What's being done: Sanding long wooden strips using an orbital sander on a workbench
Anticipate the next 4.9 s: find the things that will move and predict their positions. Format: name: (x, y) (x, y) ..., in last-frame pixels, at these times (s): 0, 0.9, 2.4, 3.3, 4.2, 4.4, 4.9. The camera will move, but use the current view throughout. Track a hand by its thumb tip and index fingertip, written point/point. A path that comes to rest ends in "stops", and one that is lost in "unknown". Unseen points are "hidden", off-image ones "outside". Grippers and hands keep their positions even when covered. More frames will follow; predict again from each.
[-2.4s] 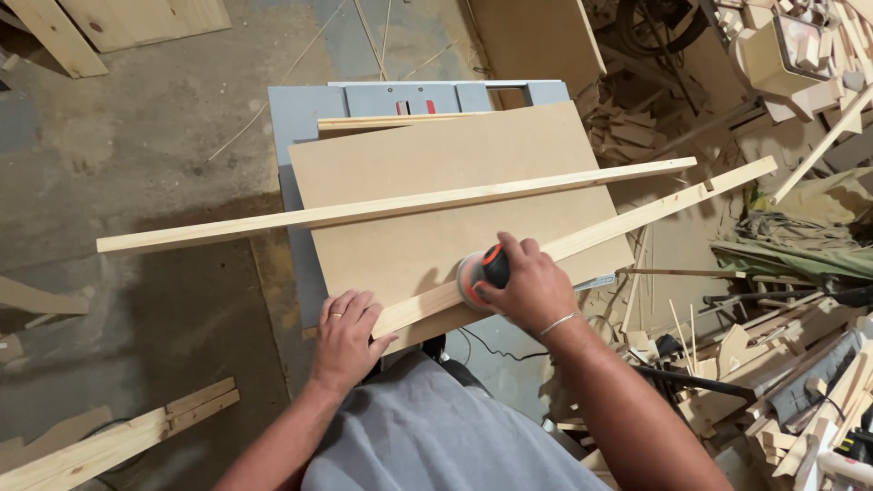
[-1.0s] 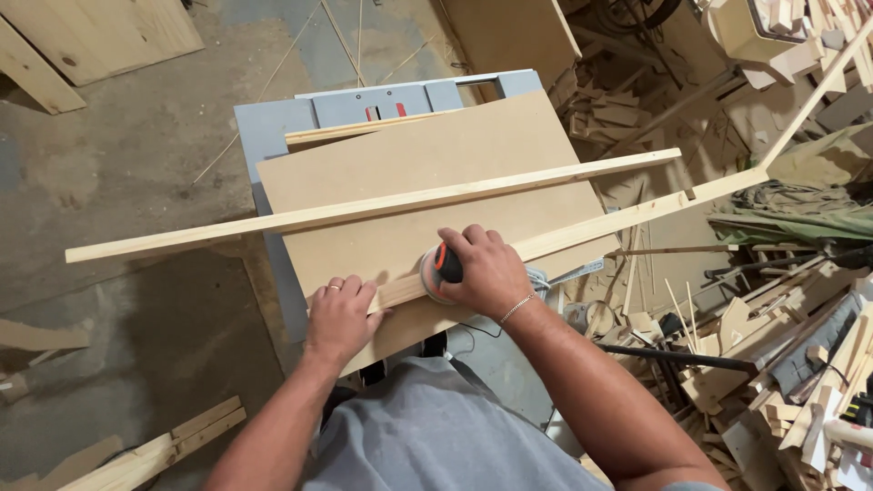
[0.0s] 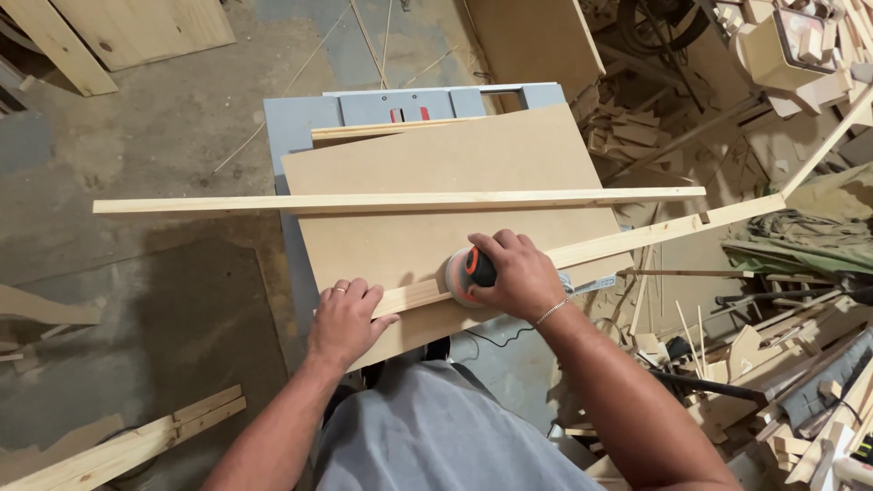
orange and black orbital sander: (476, 273) (490, 270) (440, 268) (493, 260) (511, 251) (477, 259) (455, 259)
notched pine strip with knots: (554, 259) (557, 262) (533, 254) (527, 256) (521, 252) stops
left hand: (394, 320)/(377, 294) (388, 324)/(374, 295) (402, 298)/(380, 275) (403, 302)/(379, 283) (405, 299)/(379, 280) (403, 296)/(380, 279) (396, 297)/(373, 282)
right hand: (475, 295)/(474, 241) (488, 291)/(493, 236) (418, 278)/(423, 236) (488, 277)/(498, 223) (509, 266)/(522, 215) (470, 277)/(481, 222) (446, 278)/(457, 225)

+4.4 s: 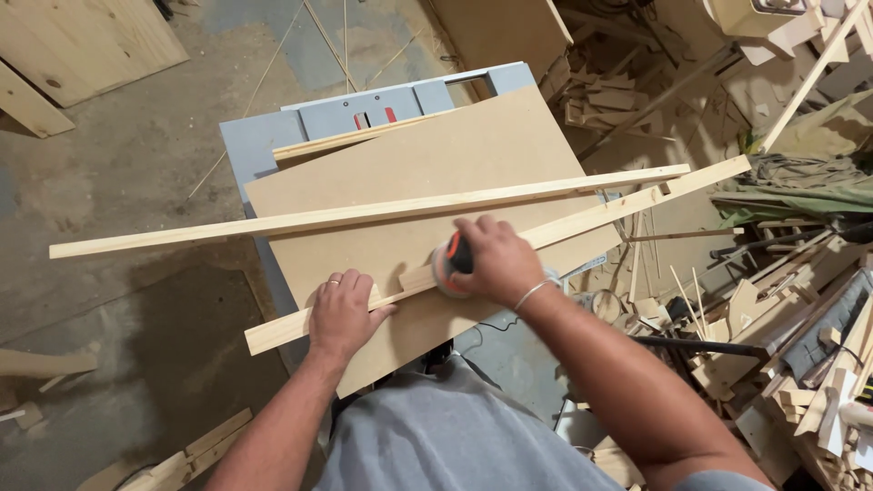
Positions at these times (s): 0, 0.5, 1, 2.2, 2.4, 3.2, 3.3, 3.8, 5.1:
orange and black orbital sander: (460, 263) (437, 267) (531, 236) (553, 235) (512, 247) (574, 220) (591, 214) (639, 201) (637, 197)
notched pine strip with knots: (505, 247) (499, 251) (494, 259) (491, 257) (486, 256) (483, 257) (482, 258) (484, 260) (477, 258)
left hand: (392, 309)/(365, 295) (384, 311)/(358, 299) (382, 320)/(350, 308) (393, 319)/(364, 309) (397, 311)/(366, 310) (378, 321)/(344, 320) (377, 322)/(344, 321) (374, 324)/(340, 323) (372, 317)/(338, 317)
right hand: (456, 283)/(459, 225) (430, 288)/(435, 232) (527, 248)/(543, 199) (553, 245)/(564, 200) (501, 252)/(514, 215) (576, 227)/(585, 192) (597, 219)/(605, 187) (647, 196)/(661, 177) (649, 190)/(661, 169)

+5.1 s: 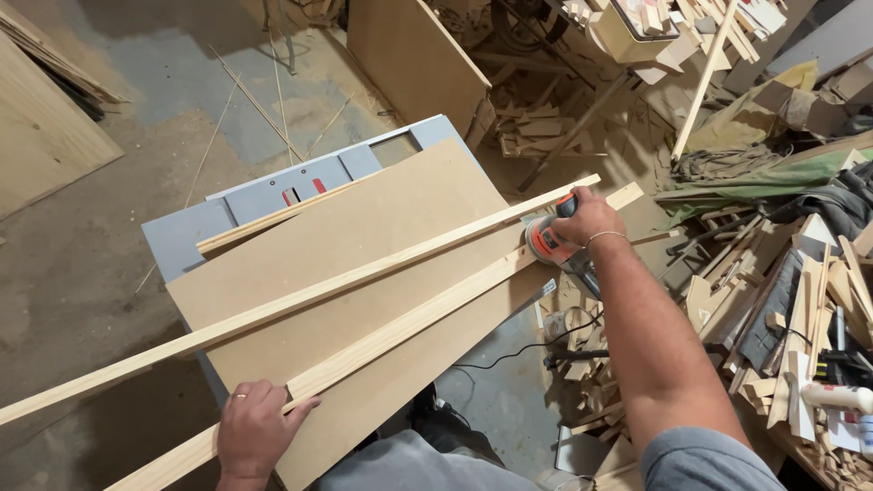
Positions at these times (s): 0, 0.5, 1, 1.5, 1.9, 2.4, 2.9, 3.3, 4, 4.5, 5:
orange and black orbital sander: (555, 232) (540, 235) (489, 259) (485, 270) (537, 240) (511, 261) (429, 308) (347, 358) (282, 398) (372, 337) (465, 289)
notched pine strip with knots: (417, 318) (413, 320) (413, 319) (407, 322) (410, 321) (405, 324) (393, 330) (393, 335) (398, 331) (366, 353) (321, 370)
left hand: (316, 402)/(278, 411) (317, 401)/(278, 408) (316, 400)/(277, 408) (314, 402)/(272, 411) (315, 403)/(275, 411) (315, 405)/(274, 413) (312, 406)/(279, 412) (309, 409)/(281, 413) (275, 439)/(236, 421) (228, 470)/(175, 480) outside
right hand: (563, 225)/(572, 203) (546, 228)/(553, 198) (491, 265)/(494, 222) (487, 278)/(495, 230) (542, 237)/(553, 204) (517, 263)/(523, 221) (429, 320)/(427, 265) (350, 380)/(333, 319) (279, 426)/(245, 367) (356, 345)/(356, 298) (464, 297)/(467, 243)

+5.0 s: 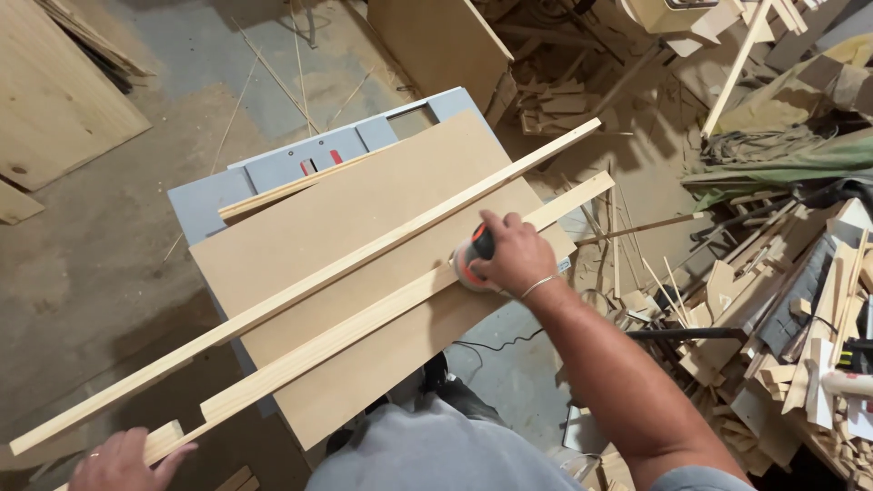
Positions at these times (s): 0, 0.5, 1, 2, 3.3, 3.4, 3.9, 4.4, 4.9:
orange and black orbital sander: (479, 258) (522, 228) (496, 238) (494, 239) (455, 255) (459, 253) (471, 251) (490, 238) (527, 227)
notched pine strip with knots: (338, 336) (340, 318) (294, 348) (254, 349) stops
long thin pine strip: (329, 274) (329, 274) (329, 274) (320, 267) (312, 260) stops
left hand: (193, 446)/(139, 458) (375, 334)/(350, 302) (350, 344)/(326, 321) (339, 273)/(335, 259) (374, 316)/(344, 307) stops
right hand: (478, 266)/(483, 213) (522, 228)/(535, 182) (494, 248)/(503, 196) (494, 245)/(499, 197) (457, 263)/(455, 218) (459, 261)/(458, 215) (472, 256)/(474, 211) (493, 242)/(498, 199) (528, 229)/(539, 188)

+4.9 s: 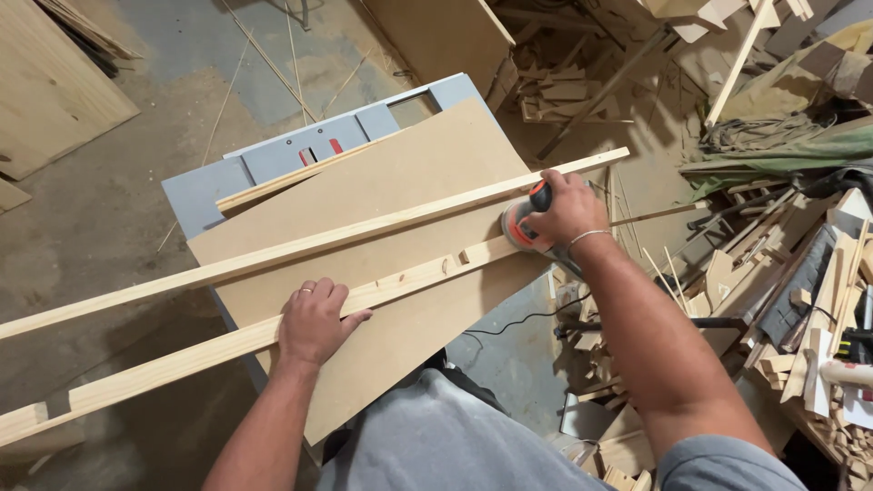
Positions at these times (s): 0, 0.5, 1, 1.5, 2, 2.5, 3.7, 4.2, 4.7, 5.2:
orange and black orbital sander: (529, 217) (560, 213) (562, 213) (561, 211) (555, 212) (541, 214) (485, 240) (506, 225) (531, 211) (554, 206)
right hand: (530, 219)/(542, 176) (564, 212)/(576, 173) (566, 210)/(577, 173) (566, 209)/(576, 171) (560, 210)/(570, 172) (543, 213)/(552, 172) (487, 245)/(490, 197) (508, 226)/(518, 182) (535, 208)/(547, 170) (557, 202)/(571, 163)

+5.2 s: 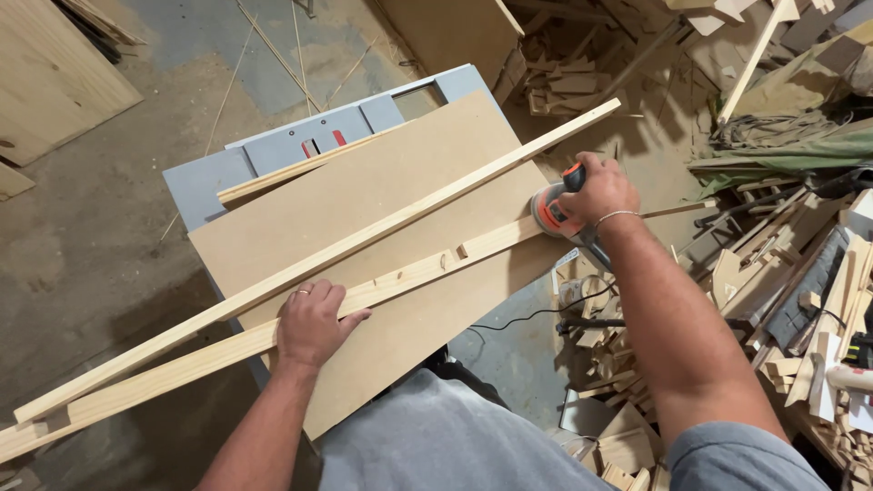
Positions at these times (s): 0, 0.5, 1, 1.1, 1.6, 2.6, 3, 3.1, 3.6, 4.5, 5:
orange and black orbital sander: (561, 203) (566, 203) (547, 207) (540, 209) (492, 229) (509, 218) (532, 202) (535, 200) (554, 195) (508, 222) (457, 245)
right hand: (564, 199)/(580, 160) (570, 200)/(584, 161) (550, 205)/(561, 165) (543, 207)/(554, 166) (489, 232)/(497, 186) (510, 218)/(522, 175) (536, 198)/(548, 159) (539, 194)/(552, 156) (558, 188)/(574, 152) (506, 225)/(517, 180) (454, 252)/(457, 203)

